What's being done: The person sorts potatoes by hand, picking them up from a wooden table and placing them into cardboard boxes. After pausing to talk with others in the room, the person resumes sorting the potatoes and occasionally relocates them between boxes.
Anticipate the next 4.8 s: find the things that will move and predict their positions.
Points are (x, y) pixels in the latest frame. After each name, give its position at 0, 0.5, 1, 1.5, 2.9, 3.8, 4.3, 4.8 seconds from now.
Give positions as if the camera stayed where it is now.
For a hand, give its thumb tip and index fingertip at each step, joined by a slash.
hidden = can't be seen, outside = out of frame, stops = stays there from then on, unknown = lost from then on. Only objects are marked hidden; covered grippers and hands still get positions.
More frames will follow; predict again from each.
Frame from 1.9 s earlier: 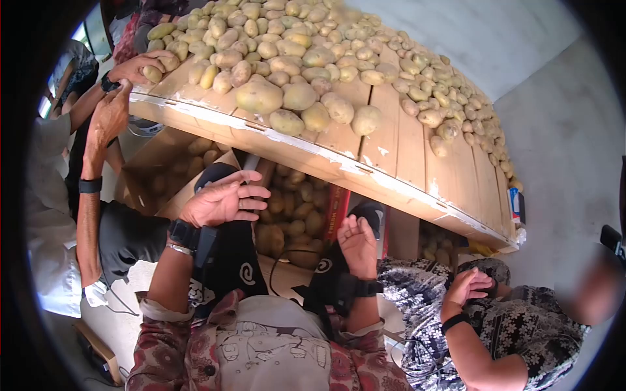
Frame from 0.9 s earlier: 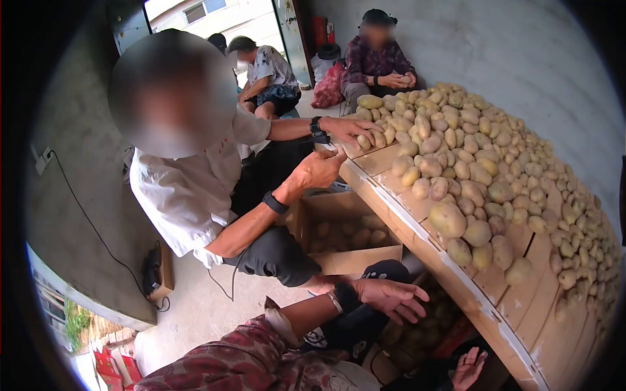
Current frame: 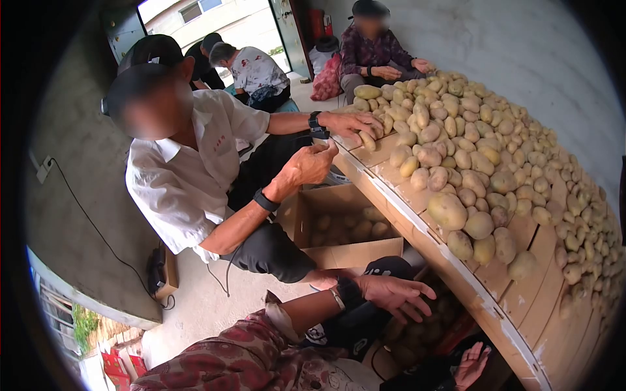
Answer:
round tan potato: (478, 225) (478, 225) (478, 225) (478, 225) (478, 225) (478, 225) (475, 223) (521, 372)
left hand: (419, 292)/(433, 298) (422, 297)/(436, 303) (422, 301)/(435, 306) (422, 298)/(436, 303) (422, 301)/(436, 305) (414, 290)/(432, 296) (404, 283)/(423, 289) (399, 278)/(419, 284)
right hand: (490, 353)/(486, 350) (487, 357)/(488, 346) (487, 358)/(488, 346) (492, 351)/(487, 348) (487, 355)/(488, 343) (469, 319)/(472, 311) (465, 232)/(478, 210) (543, 372)/(530, 346)

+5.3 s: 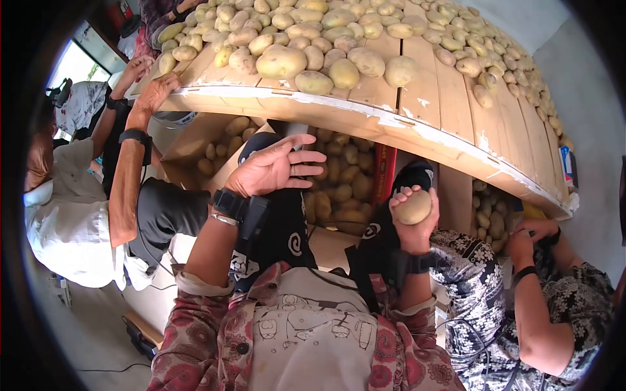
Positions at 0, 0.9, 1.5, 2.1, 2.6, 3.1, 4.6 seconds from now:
round tan potato: (413, 207) (375, 157) hidden hidden hidden hidden hidden
oval greenish potato: (313, 82) (313, 82) (313, 82) (305, 82) (350, 150) hidden (344, 211)
left hand: (286, 139)/(313, 140) (296, 140)/(322, 140) (282, 141)/(309, 141) (275, 141)/(303, 139) (290, 145)/(317, 144) (275, 156)/(301, 181) (306, 155)/(311, 158)
right hand: (434, 190)/(419, 189) (389, 192)/(383, 189) (382, 165)/(377, 159) (300, 94)/(304, 67) (358, 120)/(337, 119) (309, 121)/(275, 135) (342, 214)/(341, 194)

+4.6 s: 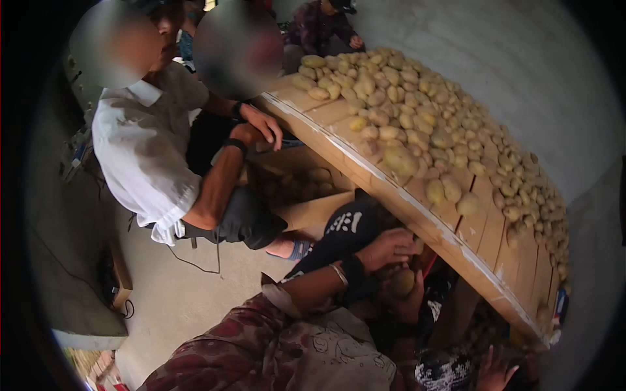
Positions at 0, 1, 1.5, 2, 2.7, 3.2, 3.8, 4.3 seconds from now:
oval yellow potato: (434, 192) (434, 192) (434, 192) (434, 192) (434, 192) (434, 192) (436, 176) (445, 231)
left hand: (408, 237)/(408, 240) (370, 207)/(383, 211) (379, 212)/(391, 216) (379, 215)/(393, 218) (385, 218)/(395, 220) (385, 214)/(397, 217) (383, 211)/(397, 215) (388, 228)/(399, 233)
right hand: (404, 283)/(408, 271) (417, 280)/(414, 276) (412, 283)/(410, 280) (412, 280)/(408, 279) (412, 277)/(408, 275) (433, 256)/(432, 250) (428, 195)/(436, 180) (445, 231)/(451, 223)

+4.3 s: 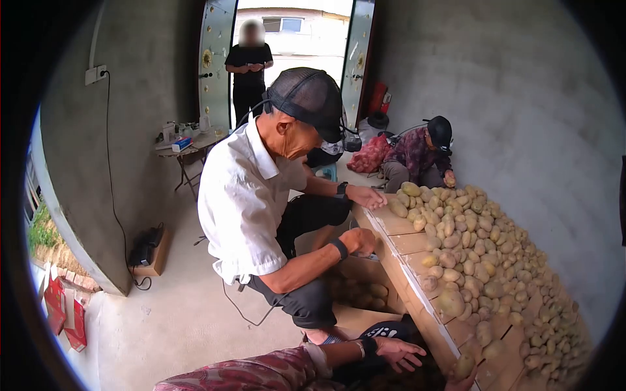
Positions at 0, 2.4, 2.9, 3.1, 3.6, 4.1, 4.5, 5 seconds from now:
oval yellow potato: (464, 367) hidden hidden hidden outside (410, 390) (400, 390) (391, 385)

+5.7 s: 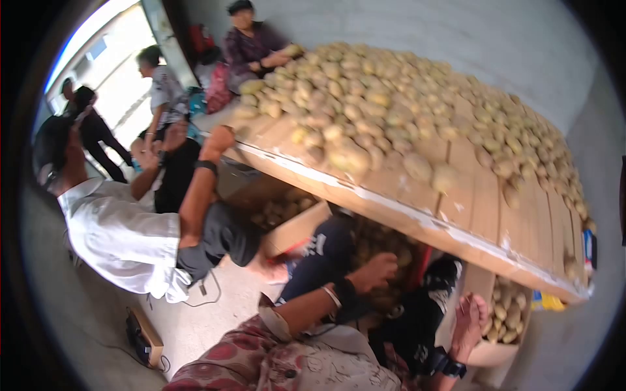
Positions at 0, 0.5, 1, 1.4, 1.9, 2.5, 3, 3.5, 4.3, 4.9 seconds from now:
round pale potato: (444, 179) (444, 179) (444, 179) (444, 179) (444, 179) (444, 179) (441, 170) (456, 190) hidden hidden
left hand: (390, 268)/(395, 259) (357, 217)/(357, 214) (362, 221)/(358, 219) (362, 217)/(359, 216) (362, 220)/(359, 217) (361, 220)/(358, 218) (363, 223)/(361, 220) (362, 218)/(360, 215) (349, 210)/(346, 197) (234, 83)/(200, 62)
right hand: (476, 302)/(476, 296) (434, 266)/(431, 259) (412, 255)/(413, 246) (422, 244)/(417, 239) (408, 204)/(399, 197) (443, 195)/(449, 177) (432, 177)/(447, 157) (446, 190)/(467, 168) (469, 192)/(474, 190) (464, 207)/(473, 197)

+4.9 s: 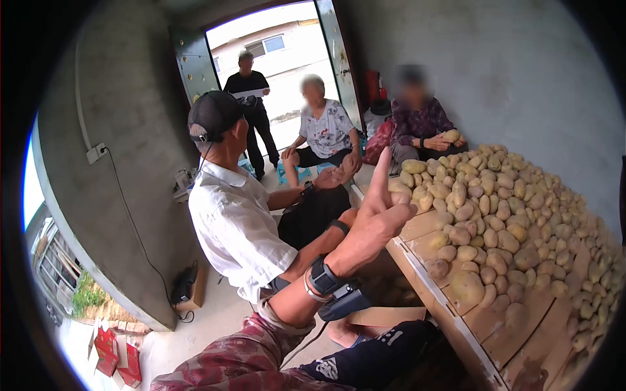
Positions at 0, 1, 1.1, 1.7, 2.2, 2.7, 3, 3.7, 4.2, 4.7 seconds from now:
left hand: (407, 208)/(382, 158) (323, 367)/(336, 357) (275, 367)/(281, 358) (282, 360)/(290, 364) (375, 318)/(380, 340) (560, 277)/(567, 261) (594, 258)/(596, 256) (553, 104)/(522, 73) (573, 183)/(564, 144) (551, 222)/(554, 196)
right hand: (524, 376)/(538, 369) (527, 372)/(537, 362) (530, 374)/(542, 365) (535, 375)/(548, 365) (532, 390)/(544, 383) (553, 356)/(560, 351) (538, 353)/(549, 344) (538, 346)/(543, 342) (330, 361)/(324, 352) (294, 351)/(286, 344)

